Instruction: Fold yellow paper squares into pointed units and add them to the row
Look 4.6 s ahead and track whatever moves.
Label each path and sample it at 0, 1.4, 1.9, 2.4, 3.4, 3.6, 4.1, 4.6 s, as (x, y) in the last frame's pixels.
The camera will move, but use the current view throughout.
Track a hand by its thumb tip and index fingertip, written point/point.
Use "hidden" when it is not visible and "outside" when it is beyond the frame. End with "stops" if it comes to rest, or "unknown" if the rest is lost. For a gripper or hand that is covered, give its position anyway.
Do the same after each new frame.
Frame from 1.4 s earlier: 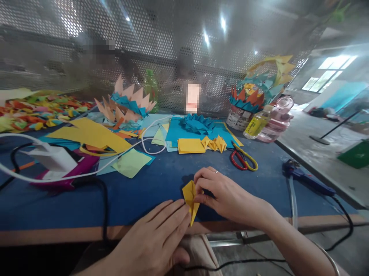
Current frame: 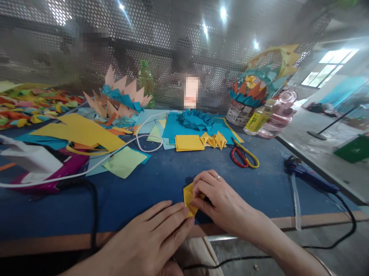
yellow folded paper unit: (190, 200) (193, 198) (191, 200) (193, 202) (197, 195) (195, 191) (198, 192) (193, 192)
left hand: (204, 269)/(207, 224) (210, 268)/(209, 222) (207, 274)/(207, 230) (213, 247)/(213, 221) (209, 221)/(214, 214) (210, 209)/(211, 201) (209, 200)/(210, 202) (197, 199)/(204, 207)
right hand: (207, 198)/(208, 200) (219, 184)/(211, 183) (209, 184)/(204, 177) (210, 184)/(207, 181) (220, 199)/(215, 199) (216, 196)/(212, 197) (218, 198)/(219, 199) (212, 203)/(214, 205)

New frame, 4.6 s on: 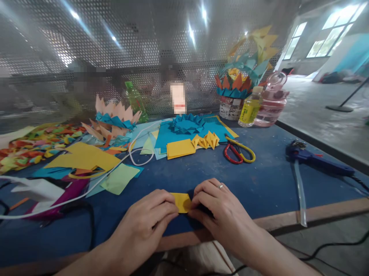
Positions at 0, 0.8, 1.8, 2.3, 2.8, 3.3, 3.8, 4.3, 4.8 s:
left hand: (186, 209)/(193, 216) (185, 201)/(184, 213) (186, 200)/(186, 206) (181, 203)/(190, 200) (184, 226)/(196, 210) (189, 235)/(198, 211) (186, 235)/(202, 213) (170, 242)/(204, 218) (169, 242)/(205, 222)
right hand: (205, 210)/(205, 212) (205, 201)/(206, 209) (206, 202)/(209, 206) (212, 202)/(199, 193) (210, 201)/(196, 195) (198, 191)/(195, 195) (216, 200)/(206, 206) (210, 205)/(202, 208) (207, 207)/(205, 211)

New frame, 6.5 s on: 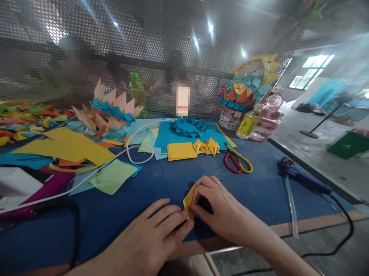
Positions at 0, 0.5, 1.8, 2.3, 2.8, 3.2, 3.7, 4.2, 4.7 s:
yellow folded paper unit: (189, 202) (190, 202) (188, 204) (188, 205) (184, 210) (182, 210) (180, 211) (179, 214) (177, 228)
left hand: (169, 244)/(207, 227) (170, 246)/(209, 226) (168, 252)/(208, 241) (196, 208)/(205, 207) (195, 210)/(194, 218) (197, 217)/(196, 226) (188, 214)/(192, 227) (175, 233)/(201, 232) (167, 250)/(195, 243)
right hand: (208, 203)/(210, 207) (213, 195)/(210, 197) (211, 198)/(206, 189) (216, 196)/(209, 202) (216, 214)/(206, 219) (216, 223)/(203, 229) (215, 208)/(200, 211) (206, 211)/(201, 217) (201, 230)/(199, 235)

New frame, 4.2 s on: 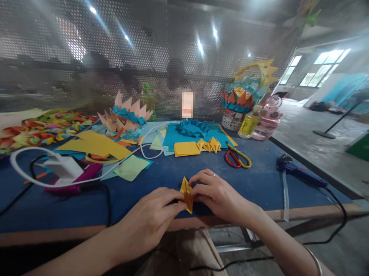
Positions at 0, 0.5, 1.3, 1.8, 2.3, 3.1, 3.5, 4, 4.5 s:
yellow folded paper unit: (187, 195) (185, 205) (186, 204) (186, 203) (187, 202) (191, 200) stops
left hand: (183, 209)/(204, 209) (178, 219)/(200, 215) (170, 224)/(198, 215) (166, 224)/(200, 215) (167, 223)/(199, 216) (175, 224)/(201, 217) (173, 222)/(203, 218) (185, 192)/(201, 193) (191, 192)/(202, 197)
right hand: (209, 195)/(204, 199) (204, 209)/(203, 212) (205, 202)/(207, 209) (205, 203)/(206, 208) (207, 203)/(208, 207) (214, 198)/(205, 194) (210, 197)/(201, 188) (222, 205)/(208, 205) (218, 217)/(203, 208)

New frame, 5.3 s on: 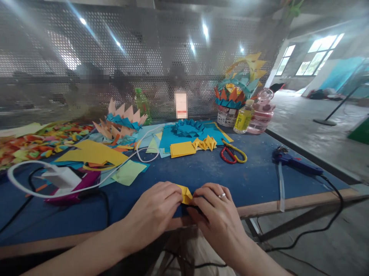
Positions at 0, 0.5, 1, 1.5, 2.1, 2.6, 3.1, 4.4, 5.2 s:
left hand: (195, 203)/(196, 206) (198, 194)/(196, 201) (198, 193)/(194, 199) (197, 193)/(195, 199) (196, 195)/(196, 202) (196, 196)/(196, 203) (197, 195)/(196, 202) (197, 191)/(198, 197) (192, 215)/(195, 205)
right hand: (207, 203)/(203, 206) (210, 200)/(207, 204) (209, 197)/(210, 205) (209, 198)/(206, 201) (207, 200)/(205, 203) (207, 199)/(205, 206) (206, 199)/(206, 204) (209, 199)/(202, 202) (206, 209)/(201, 200)

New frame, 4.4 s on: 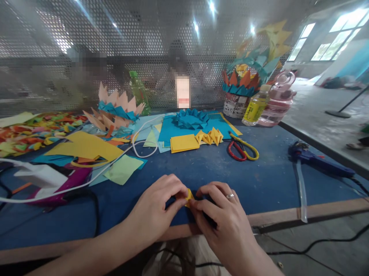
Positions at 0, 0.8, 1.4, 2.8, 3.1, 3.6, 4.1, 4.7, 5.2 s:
yellow folded paper unit: (189, 199) (183, 195) (186, 193) (185, 193) (183, 196) (182, 199) (179, 201) stops
left hand: (198, 194)/(200, 201) (192, 220)/(196, 207) (207, 240)/(208, 205) (214, 251)/(208, 199) (214, 256)/(217, 196) (221, 249)/(213, 178) (178, 189)/(188, 172) (180, 191)/(200, 186) (193, 193)/(193, 186)
right hand: (212, 204)/(204, 207) (209, 217)/(203, 204) (215, 218)/(206, 207) (215, 216)/(205, 208) (214, 220)/(205, 213) (216, 222)/(204, 211) (215, 220)/(203, 215) (212, 212)/(203, 217) (199, 200)/(206, 206)

